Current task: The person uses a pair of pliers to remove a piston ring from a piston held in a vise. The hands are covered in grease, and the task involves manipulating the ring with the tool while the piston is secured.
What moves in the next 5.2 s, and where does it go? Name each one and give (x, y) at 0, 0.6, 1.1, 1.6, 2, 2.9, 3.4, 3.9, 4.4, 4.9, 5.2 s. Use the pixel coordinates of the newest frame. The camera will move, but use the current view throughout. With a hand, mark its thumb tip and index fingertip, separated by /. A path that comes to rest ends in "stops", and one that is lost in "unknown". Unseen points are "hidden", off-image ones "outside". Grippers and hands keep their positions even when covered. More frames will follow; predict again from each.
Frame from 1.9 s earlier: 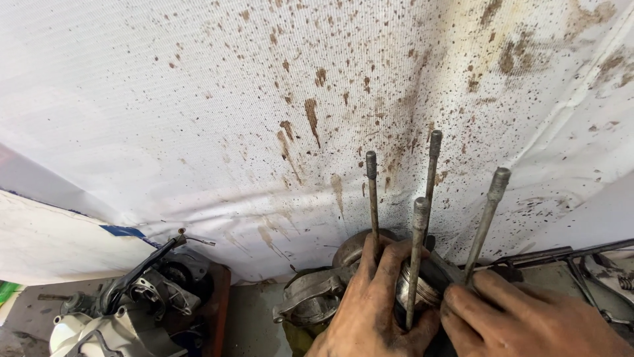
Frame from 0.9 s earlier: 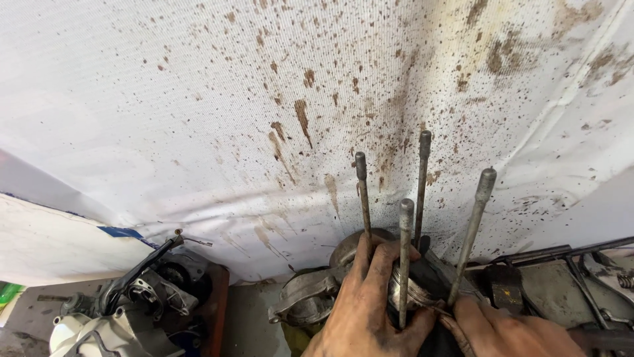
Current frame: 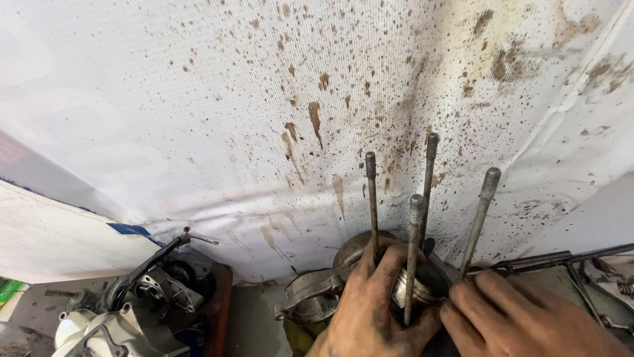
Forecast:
thin metal pick tool: (451, 313) (449, 314) (439, 319) (435, 315) (438, 312) (428, 315) (418, 311) (418, 302) (424, 318) (423, 321) (422, 323)
piston with dark crown: (418, 284) (416, 285) (424, 280) (425, 279) (425, 276) (422, 278) (420, 279) (430, 272) (432, 285) stops
left hand: (429, 316)/(415, 249) (422, 320)/(407, 245) (430, 316)/(415, 249) (430, 311)/(413, 250) (430, 309)/(411, 245) (429, 315)/(410, 246) (428, 315)/(407, 248) (437, 306)/(419, 250) (444, 310)/(417, 255) (442, 296)/(418, 259) (436, 300)/(411, 250)
right hand: (473, 333)/(464, 302) (467, 336)/(468, 308) (464, 349)/(463, 319) (460, 344)/(461, 320) (456, 332)/(464, 318) (450, 343)/(449, 321) (454, 347)/(436, 312) (459, 340)/(446, 313) (446, 340)/(432, 316) (467, 343)/(447, 311) (449, 338)/(448, 333)

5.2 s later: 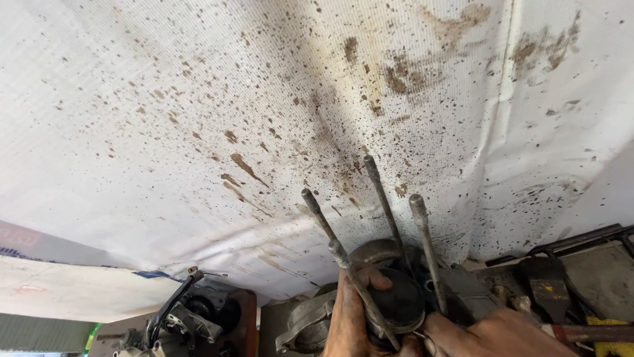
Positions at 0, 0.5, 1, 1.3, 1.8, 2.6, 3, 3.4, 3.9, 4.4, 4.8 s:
thin metal pick tool: (420, 335) (418, 336) (415, 336) (414, 336) (413, 330) (402, 343) (409, 335) hidden hidden hidden hidden
piston with dark crown: (396, 304) (390, 295) (392, 306) (395, 305) (395, 302) (379, 310) (386, 301) (399, 305) (390, 294) (400, 293) (400, 286)
left hand: (408, 318)/(374, 270) (410, 314)/(374, 268) (407, 317)/(369, 276) (408, 320)/(373, 279) (413, 321)/(378, 286) (377, 308)/(361, 287) (403, 311)/(367, 279) (420, 329)/(388, 279) (415, 324)/(387, 277) (420, 311)/(393, 269) (423, 310)/(391, 267)
right hand: (446, 350)/(450, 344) outside/(437, 317) outside/(440, 328) outside/(434, 340) (456, 356)/(445, 330) (425, 346)/(441, 356) outside/(440, 344) (631, 347)/(622, 326) outside outside outside

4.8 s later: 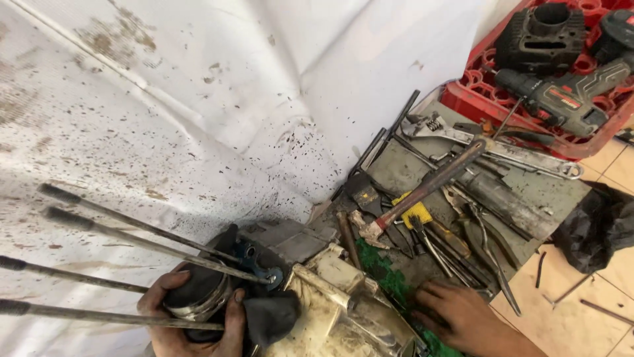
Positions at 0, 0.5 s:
piston with dark crown: (198, 290) (209, 280)
left hand: (236, 294)/(176, 280) (203, 301)/(177, 280)
right hand: (422, 309)/(419, 290) (509, 217)/(512, 205)

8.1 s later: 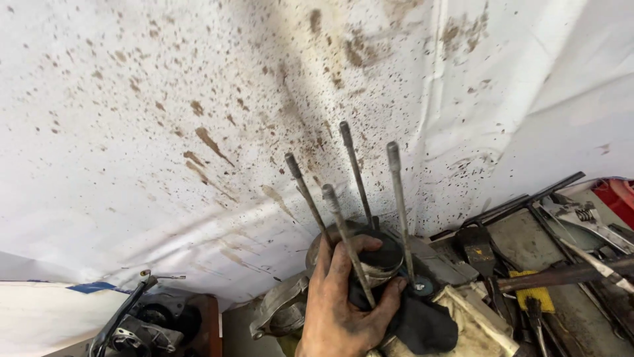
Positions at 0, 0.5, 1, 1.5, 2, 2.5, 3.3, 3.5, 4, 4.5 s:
thin metal pick tool: hidden hidden hidden hidden hidden hidden (471, 288) (431, 288) (413, 285) hidden
needle-nose pliers: hidden (595, 255) (585, 267) stops
left hand: (396, 285)/(372, 243) (401, 289)/(371, 237) (401, 285)/(370, 240) (402, 284)/(367, 235) (398, 276)/(366, 231) (410, 276)/(383, 232) (385, 292)/(355, 225) (385, 291)/(356, 227) (378, 285)/(355, 226) (380, 280)/(355, 224)

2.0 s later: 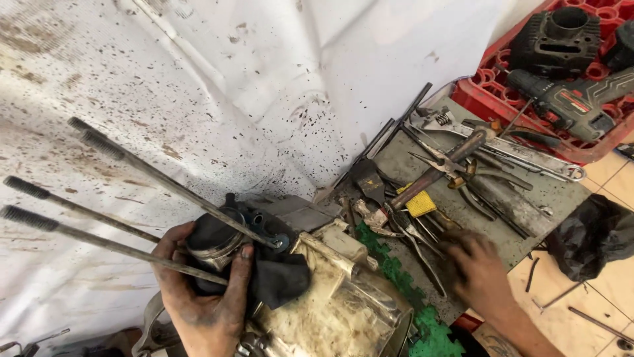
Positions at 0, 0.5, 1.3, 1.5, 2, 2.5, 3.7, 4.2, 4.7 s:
thin metal pick tool: hidden hidden (355, 225) (299, 245) (280, 250) hidden (285, 260) (287, 250) (305, 249)
piston with dark crown: (216, 243) (220, 238) (195, 252) (193, 251) (198, 250) (194, 250) (216, 252) (218, 244) (211, 246)
left hand: (245, 252)/(189, 224) (253, 249)/(208, 218) (219, 277)/(166, 225) (218, 277)/(167, 226) (217, 272)/(171, 224) (212, 268)/(167, 223) (228, 272)/(188, 233) (230, 266)/(203, 233) (225, 271)/(199, 231)
right hand: (451, 272)/(442, 245) (424, 300)/(392, 261) (390, 241)/(366, 221) (331, 245)/(298, 229) (298, 252)/(290, 236) (316, 267)/(298, 244) (298, 262)/(297, 241) (321, 253)/(301, 238) (326, 260)/(325, 239)

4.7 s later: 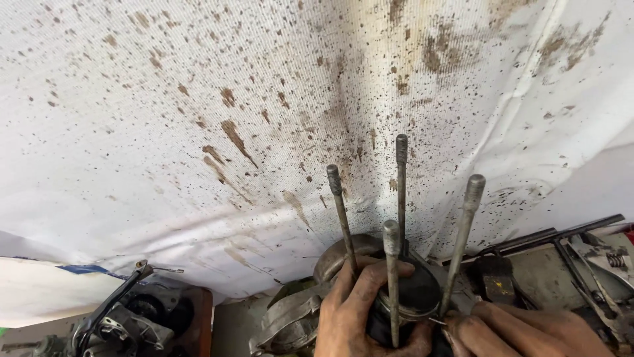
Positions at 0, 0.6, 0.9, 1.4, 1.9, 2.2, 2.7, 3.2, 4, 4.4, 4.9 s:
thin metal pick tool: (439, 321) (433, 320) (430, 321) (424, 319) (429, 314) (428, 317) (426, 320) (423, 323) (429, 320) (432, 318) (427, 317)
piston with dark crown: (412, 293) (409, 294) (406, 298) (403, 298) (409, 294) (402, 294) (402, 295) (402, 301) (404, 292) (415, 289) (405, 291)
right hand: (464, 350)/(470, 326) (454, 335)/(459, 305) (451, 332)/(445, 290) (441, 330)/(431, 296) (450, 334)/(455, 317) (448, 337)/(459, 321) (441, 338)/(446, 326) (439, 336)/(440, 320) (430, 336)/(434, 326) (455, 345)/(456, 320) (448, 334)/(456, 315)

